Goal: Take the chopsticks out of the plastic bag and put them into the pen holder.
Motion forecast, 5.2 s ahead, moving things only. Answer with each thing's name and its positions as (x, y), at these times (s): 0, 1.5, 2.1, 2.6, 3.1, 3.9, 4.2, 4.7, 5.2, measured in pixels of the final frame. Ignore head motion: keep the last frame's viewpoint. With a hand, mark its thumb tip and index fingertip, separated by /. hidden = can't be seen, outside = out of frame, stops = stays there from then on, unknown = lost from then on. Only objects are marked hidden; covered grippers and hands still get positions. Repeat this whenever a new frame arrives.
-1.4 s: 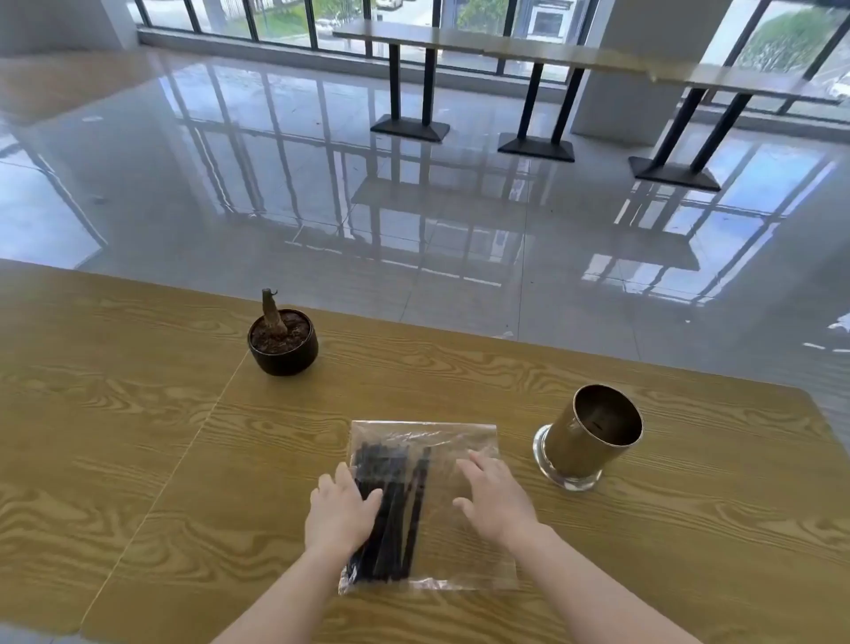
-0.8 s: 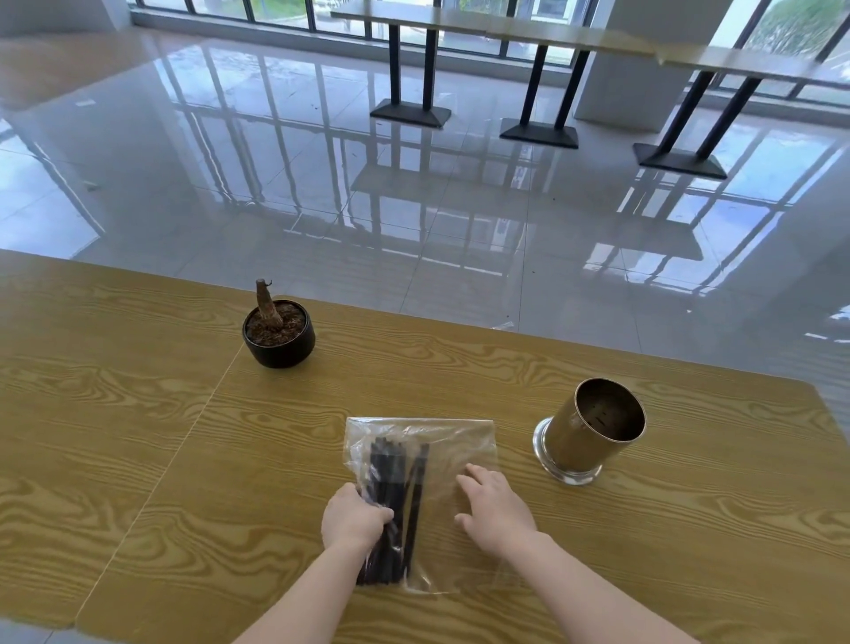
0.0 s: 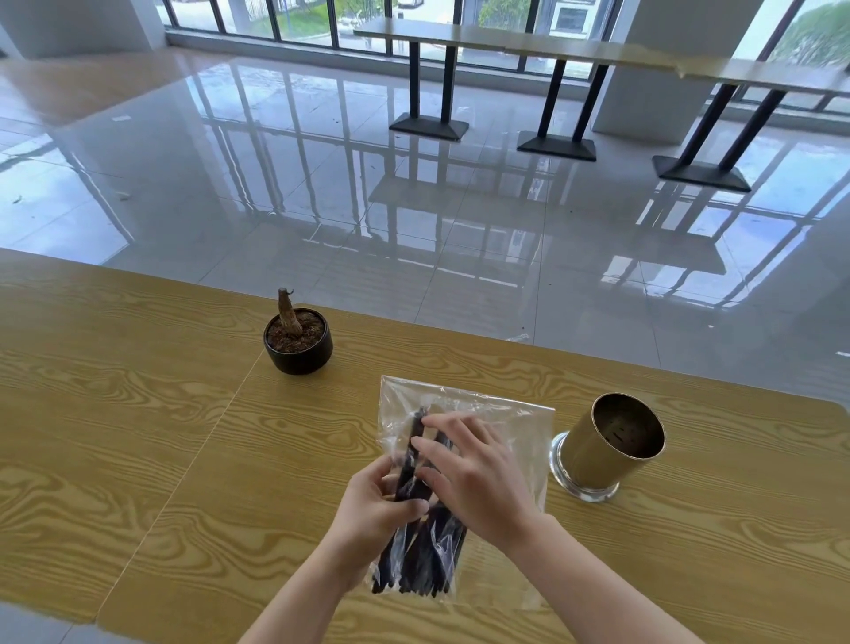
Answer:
clear plastic bag: (462, 489) (452, 435) (439, 417) (454, 401) (478, 367) (480, 393) (456, 379) (443, 353) (502, 365)
large bundle of black chopsticks: (422, 518) (434, 469) (417, 469) (425, 460) (505, 430) (423, 451) (438, 439) (462, 370) (495, 465)
left hand: (427, 510)/(428, 472) (424, 451)/(421, 432) (402, 458)/(400, 431) (391, 445)/(393, 413) (431, 314)/(458, 381) (419, 363)/(429, 384) (371, 359)/(387, 382) (393, 413)/(411, 426) (422, 387)/(453, 396)
right hand: (423, 462)/(421, 442) (458, 358)/(456, 342) (541, 279)/(544, 273) (538, 279)/(545, 282) (482, 289)/(486, 296) (536, 298)/(540, 294) (531, 270)/(528, 274) (523, 225)/(515, 241) (613, 169)/(599, 184)

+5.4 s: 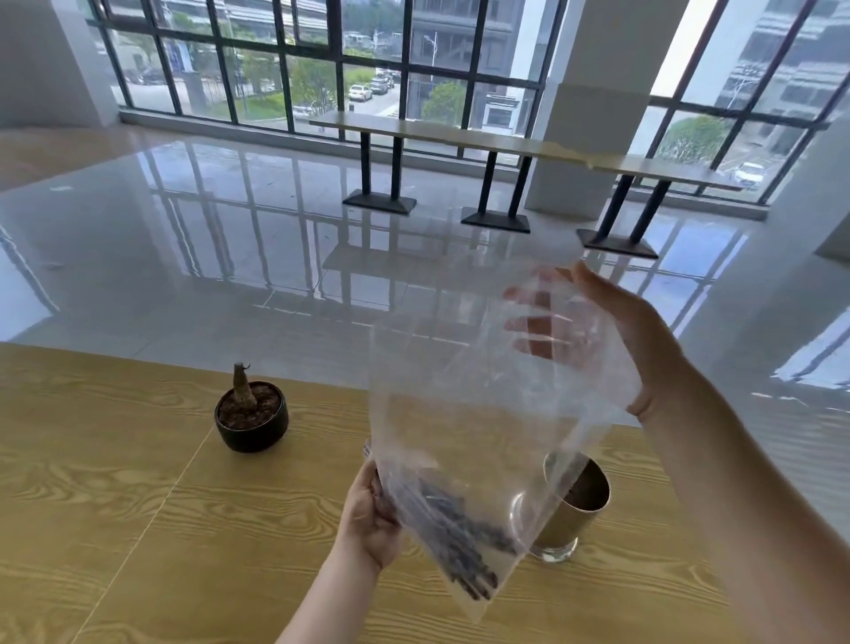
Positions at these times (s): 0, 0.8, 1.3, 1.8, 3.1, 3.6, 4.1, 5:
clear plastic bag: (475, 425) (426, 324) (436, 361) (401, 344) (608, 393) (722, 432) (748, 450) (712, 428)
large bundle of black chopsticks: (449, 531) (452, 403) (433, 449) (411, 423) (608, 473) (727, 517) (778, 550) (711, 499)
left hand: (382, 458)/(410, 454) (364, 421)/(376, 413) (396, 391)/(435, 386) (407, 383)/(400, 387) (541, 402)/(535, 390) (642, 449)/(632, 447) (706, 494)/(711, 505) (684, 473)/(692, 484)
right hand: (570, 265)/(529, 274) (515, 395)/(517, 410) (507, 334)/(503, 342) (508, 379)/(512, 346) (682, 479)/(664, 485) (817, 526)/(799, 525) (845, 541)/(849, 557) (798, 462)/(809, 477)

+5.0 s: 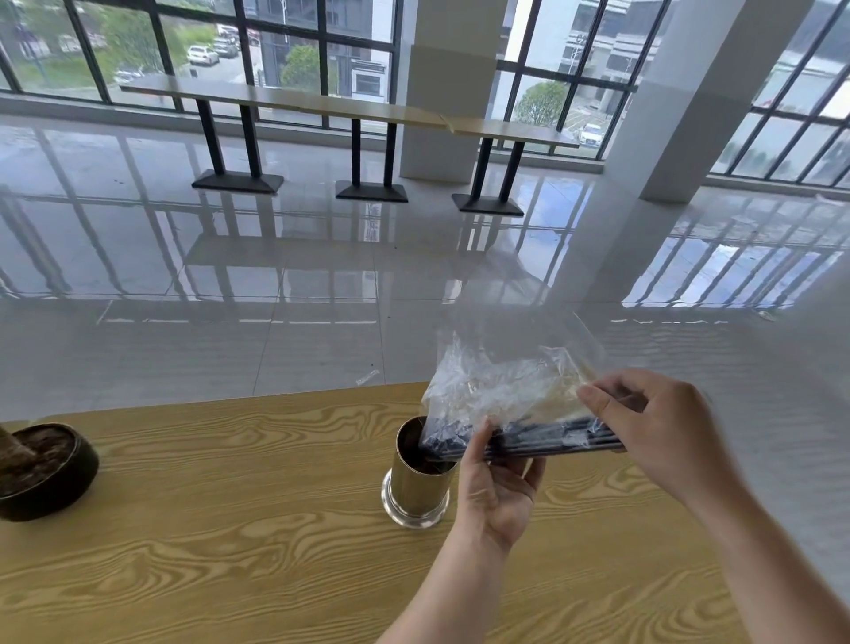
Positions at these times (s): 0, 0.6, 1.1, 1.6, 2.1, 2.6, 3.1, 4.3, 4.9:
clear plastic bag: (521, 372) (494, 354) (486, 356) (479, 355) (473, 353) (475, 337) (466, 337) (491, 292) (495, 284)
large bundle of black chopsticks: (525, 440) (494, 428) (478, 431) (465, 437) (456, 438) (449, 449) (445, 446) (428, 445) (428, 445)
left hand: (506, 419)/(515, 427) (476, 417)/(494, 422) (471, 420)/(494, 422) (463, 419)/(493, 425) (458, 421)/(487, 427) (446, 422)/(491, 439) (445, 423)/(492, 438) (415, 436)/(473, 448) (442, 446)/(488, 462)
right hand: (580, 390)/(591, 401) (554, 368)/(564, 352) (569, 355)/(576, 333) (539, 382)/(534, 380) (547, 368)/(533, 379) (562, 342)/(552, 351) (528, 366)/(524, 371) (580, 295)/(555, 297) (581, 297)/(556, 304)

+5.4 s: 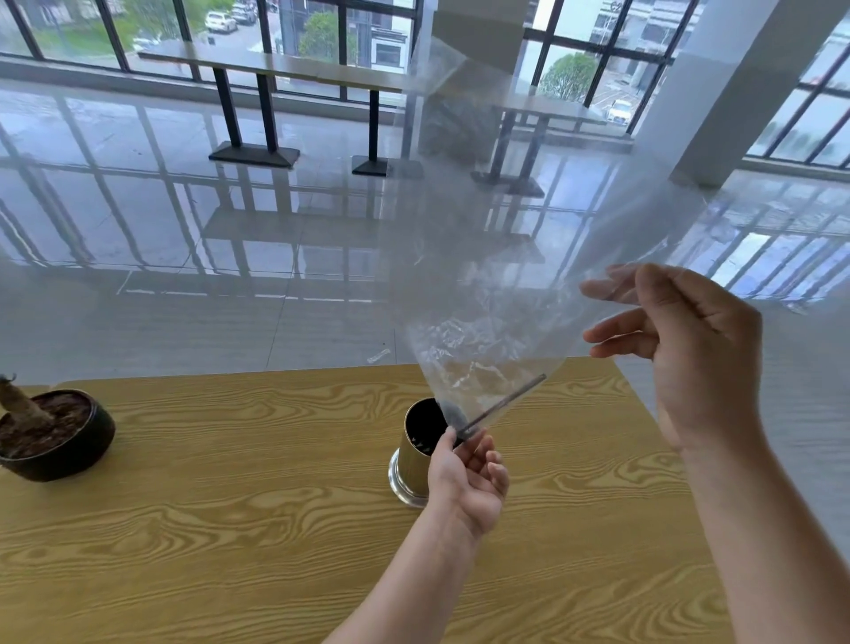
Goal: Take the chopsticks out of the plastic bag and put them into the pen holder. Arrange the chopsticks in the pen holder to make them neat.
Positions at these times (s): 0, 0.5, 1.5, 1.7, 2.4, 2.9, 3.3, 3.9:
clear plastic bag: (525, 252) (566, 203) (543, 232) (541, 245) (491, 290) (333, 347) (199, 436) (163, 552)
left hand: (456, 428)/(490, 433) (460, 411)/(469, 422) (435, 387)/(484, 404) (400, 383)/(469, 391) (386, 364)/(388, 372) (189, 396)/(190, 411) (14, 542)/(14, 545) outside
right hand: (645, 270)/(608, 275) (741, 232)/(694, 249) (681, 276)/(643, 285) (675, 280)/(636, 287) (638, 329)/(636, 326) (473, 370)/(480, 367) (338, 423)/(332, 421) (292, 534)/(284, 537)

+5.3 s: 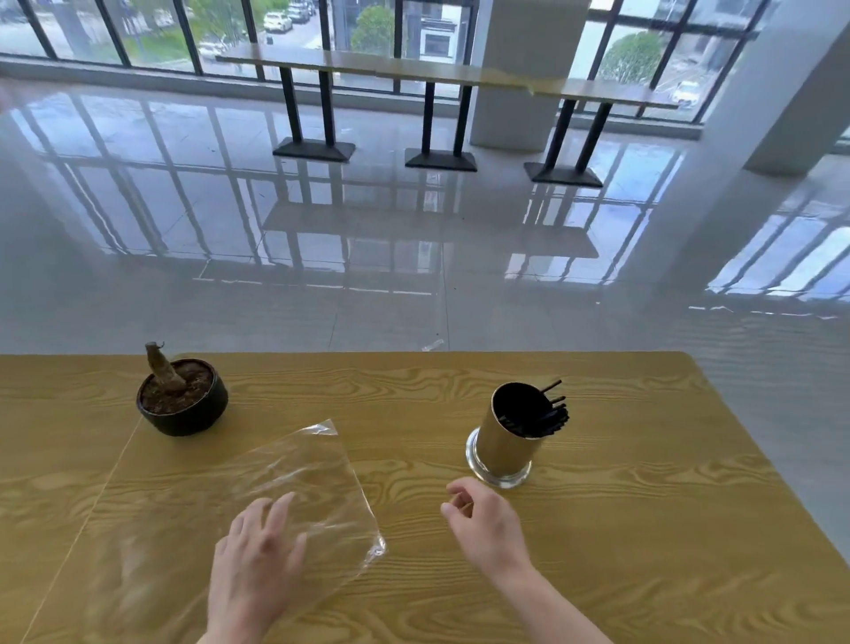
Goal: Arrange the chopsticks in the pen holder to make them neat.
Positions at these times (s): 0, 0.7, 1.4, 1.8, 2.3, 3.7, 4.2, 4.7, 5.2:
large bundle of black chopsticks: (531, 413) (531, 413) (531, 394) (530, 391) (531, 393) (553, 371) stops
pair of black chopsticks: hidden hidden hidden hidden hidden (575, 337) (587, 375) (579, 389) (571, 380)
left hand: (303, 547)/(288, 505) (543, 455)/(521, 383) (521, 401)/(522, 397) (518, 398)/(495, 368) (510, 397)/(503, 379) (590, 382)/(590, 398) (577, 367)/(597, 371) (585, 392)/(580, 414) (504, 403)/(500, 400)
right hand: (444, 504)/(444, 488) (548, 442)/(583, 393) (525, 398)/(524, 389) (523, 392)/(528, 361) (540, 388)/(540, 379) (621, 297)/(612, 301) (658, 385)/(651, 384) (576, 345)/(566, 345) (580, 362)/(579, 359)

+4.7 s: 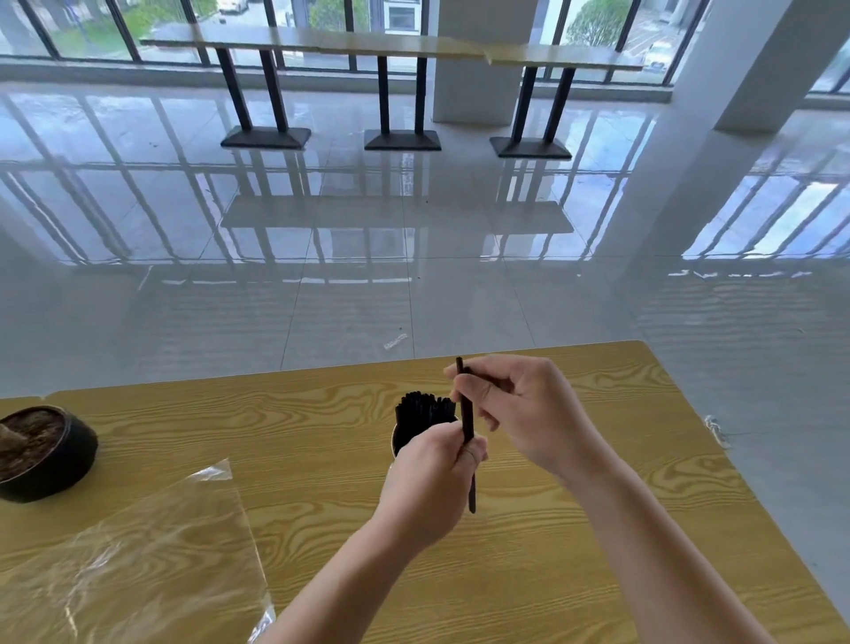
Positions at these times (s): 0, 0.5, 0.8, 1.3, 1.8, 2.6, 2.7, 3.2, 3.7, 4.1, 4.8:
large bundle of black chopsticks: (422, 414) (422, 414) (422, 414) (415, 425) (410, 423) (410, 425) (410, 427) (425, 436) stops
pair of black chopsticks: (467, 432) (468, 413) hidden hidden hidden hidden hidden hidden hidden hidden hidden
small bunch of black chopsticks: hidden hidden hidden hidden hidden (434, 384) (436, 384) (476, 339) (441, 357) (424, 387) (450, 410)
left hand: (480, 432)/(477, 459) (396, 444)/(392, 440) (400, 427)/(385, 411) (403, 412)/(404, 405) (402, 412)/(405, 407) (405, 414)/(409, 408) (405, 414)/(409, 409) (393, 427)/(400, 424) (437, 347)/(465, 375) (425, 356)/(439, 371) (467, 399)/(467, 432)
right hand: (457, 378)/(446, 378) (480, 389)/(478, 386) (448, 425)/(450, 422) (444, 395)/(443, 376) (430, 404)/(417, 402) (436, 358)/(434, 346) (440, 357)/(437, 346) (518, 298)/(523, 290) (513, 374)/(524, 359) (479, 437)/(483, 424) (444, 320)/(431, 302)

